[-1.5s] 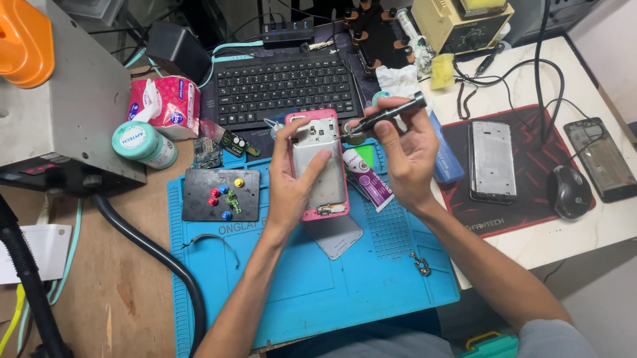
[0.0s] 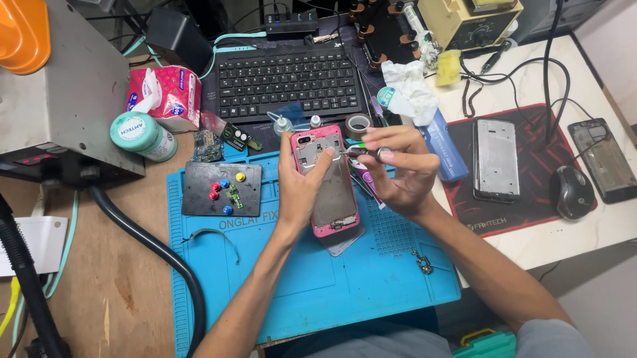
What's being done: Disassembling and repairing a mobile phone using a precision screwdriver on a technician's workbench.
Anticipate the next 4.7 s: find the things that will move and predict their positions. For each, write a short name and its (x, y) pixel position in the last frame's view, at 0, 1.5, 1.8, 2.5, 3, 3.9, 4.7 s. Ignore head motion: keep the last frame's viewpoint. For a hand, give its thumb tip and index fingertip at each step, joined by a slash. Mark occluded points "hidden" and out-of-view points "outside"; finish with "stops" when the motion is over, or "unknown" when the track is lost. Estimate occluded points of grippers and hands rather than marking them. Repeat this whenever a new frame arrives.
pink opened smartphone: (326, 181) (325, 191) (326, 190) (323, 189) (324, 189) (328, 191) (329, 195)
black precision screwdriver: (368, 152) (353, 156) (355, 153) (350, 150) (346, 147) (380, 101) (356, 119)
left hand: (338, 147)/(319, 143) (337, 151)/(315, 164) (337, 150)/(316, 163) (335, 146)/(315, 157) (337, 147)/(316, 156) (326, 160)/(305, 128) (343, 153)/(341, 149)
right hand: (361, 155)/(387, 153) (352, 159)/(367, 157) (349, 156)/(366, 150) (333, 160)/(362, 143) (335, 158)/(357, 137) (378, 113)/(414, 66) (353, 135)/(374, 80)

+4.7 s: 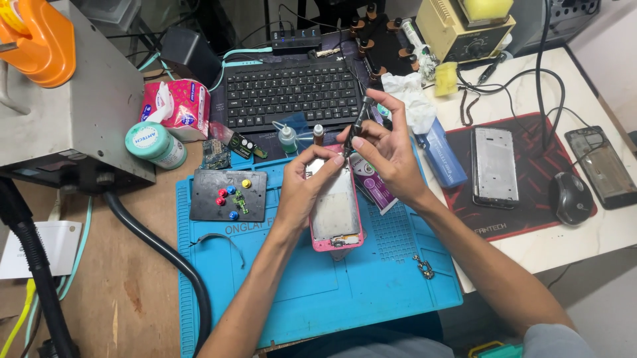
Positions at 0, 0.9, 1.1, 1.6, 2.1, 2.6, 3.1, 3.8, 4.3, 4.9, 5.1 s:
black precision screwdriver: (356, 126) (353, 132) (353, 134) (374, 126) (373, 126) (376, 127) (382, 127) (373, 136) (363, 146) (377, 139) (377, 142)
left hand: (344, 158)/(343, 155) (340, 157)/(337, 158) (337, 155)/(335, 157) (334, 155)/(332, 153) (344, 157)/(339, 153) (342, 154)/(338, 152) (342, 155)/(338, 152) (337, 157)/(334, 127) (337, 158)/(332, 129) (337, 159)/(336, 133) (338, 162)/(339, 134)
right hand: (353, 141)/(372, 90) (349, 147)/(368, 98) (350, 149)/(370, 102) (365, 138)/(406, 96) (365, 139)/(407, 100) (365, 139)/(412, 103) (370, 140)/(418, 113) (367, 146)/(398, 127) (355, 154)/(377, 142) (369, 143)/(385, 137) (368, 147)/(388, 141)

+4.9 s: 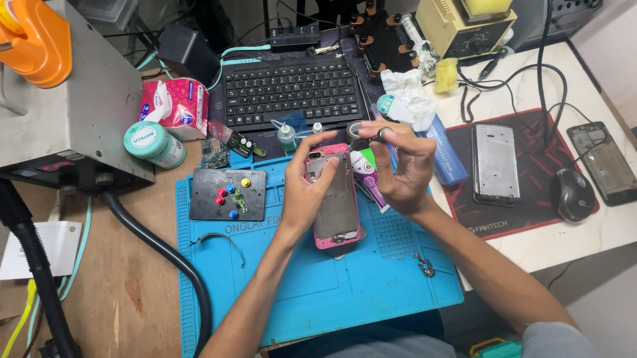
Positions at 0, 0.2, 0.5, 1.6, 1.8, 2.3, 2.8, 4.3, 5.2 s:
black precision screwdriver: (376, 137) (376, 141) (378, 140) (369, 139) (361, 136) (361, 136) (371, 114) (368, 129) (379, 126)
left hand: (336, 158)/(335, 131) (338, 161)/(338, 133) (336, 160)/(335, 133) (334, 160)/(332, 134) (334, 161)/(333, 136) (331, 156)/(332, 141) (329, 151)/(337, 144) (338, 160)/(337, 154) (341, 155)/(338, 153)
right hand: (368, 142)/(385, 136) (367, 146)/(388, 140) (365, 144)/(388, 138) (354, 148)/(382, 130) (349, 148)/(373, 128) (348, 148)/(376, 121) (369, 126)/(401, 81) (356, 139)/(394, 103) (368, 135)/(416, 101)

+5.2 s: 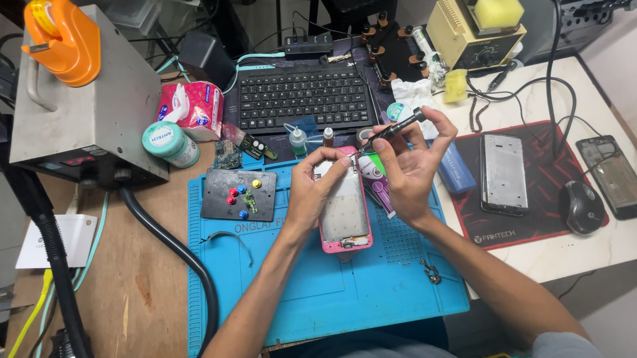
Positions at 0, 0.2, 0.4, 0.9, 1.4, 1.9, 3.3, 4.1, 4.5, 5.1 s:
pink opened smartphone: (342, 200) (342, 200) (342, 200) (343, 200) (345, 204) (347, 211) (343, 206) (344, 209) stops
black precision screwdriver: (390, 131) (390, 131) (390, 131) (390, 132) (388, 136) (357, 160) (390, 132) (361, 155) (353, 162) (352, 165)
left hand: (352, 159)/(349, 156) (350, 158)/(347, 155) (350, 157)/(347, 155) (349, 157)/(347, 155) (352, 171)/(352, 134) (356, 177)/(346, 125) (357, 161)/(358, 157) (353, 173)/(345, 126) (356, 174)/(344, 127) (359, 181)/(351, 130)
right hand: (378, 140)/(427, 109) (378, 139)/(427, 109) (378, 139)/(426, 109) (377, 139)/(427, 113) (375, 146)/(420, 118) (350, 170)/(375, 151) (374, 142)/(421, 115) (352, 169)/(386, 143) (349, 173)/(373, 151) (346, 174)/(370, 159)

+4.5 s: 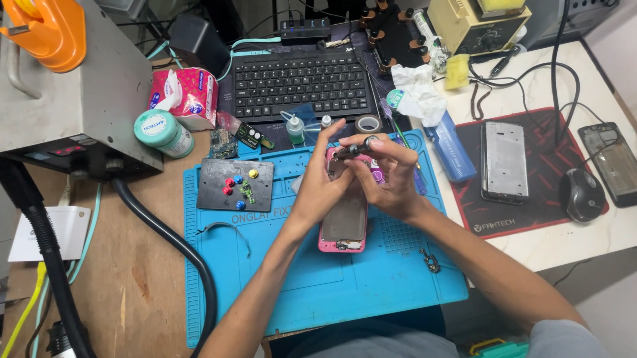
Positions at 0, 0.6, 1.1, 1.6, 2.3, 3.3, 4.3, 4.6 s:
pink opened smartphone: (344, 201) (347, 203) (346, 202) (347, 204) (346, 204) (284, 155) (345, 161) (344, 186)
black precision screwdriver: (353, 150) (353, 154) (353, 154) (357, 154) (362, 164) (382, 128) (401, 109) (378, 120)
left hand: (356, 163)/(344, 114) (360, 170)/(351, 118) (362, 170)/(352, 118) (364, 168)/(353, 118) (363, 169)/(352, 117) (263, 125)/(217, 101) (318, 138)/(317, 111) (350, 158)/(346, 139)
right hand: (349, 162)/(374, 138) (346, 163)/(371, 147) (344, 164)/(366, 150) (351, 165)/(375, 147) (346, 170)/(382, 156) (373, 139)/(383, 107) (372, 112)/(376, 120) (360, 123)/(352, 129)

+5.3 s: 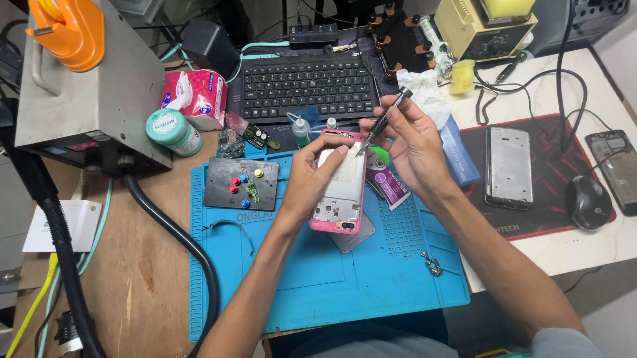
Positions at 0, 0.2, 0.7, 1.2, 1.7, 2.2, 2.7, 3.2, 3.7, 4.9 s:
black precision screwdriver: (383, 120) (380, 125) (384, 123) (379, 128) (380, 128) (383, 129) (394, 124) (390, 127) (390, 128) (397, 120)
left hand: (348, 148)/(356, 140) (360, 153)/(361, 146) (356, 153)/(356, 152) (356, 154)/(357, 148) (355, 152)/(356, 151) (340, 152)/(343, 155) (347, 151)/(348, 153) (349, 150)/(346, 150) (348, 149)/(348, 150) (355, 152)/(350, 125)
right hand: (391, 109)/(382, 100) (384, 113)/(381, 108) (374, 120)/(373, 101) (368, 125)/(370, 112) (365, 127)/(368, 115) (367, 131)/(373, 120) (379, 126)/(386, 113) (377, 129)/(383, 116) (379, 130)/(385, 120) (383, 128)/(440, 94)

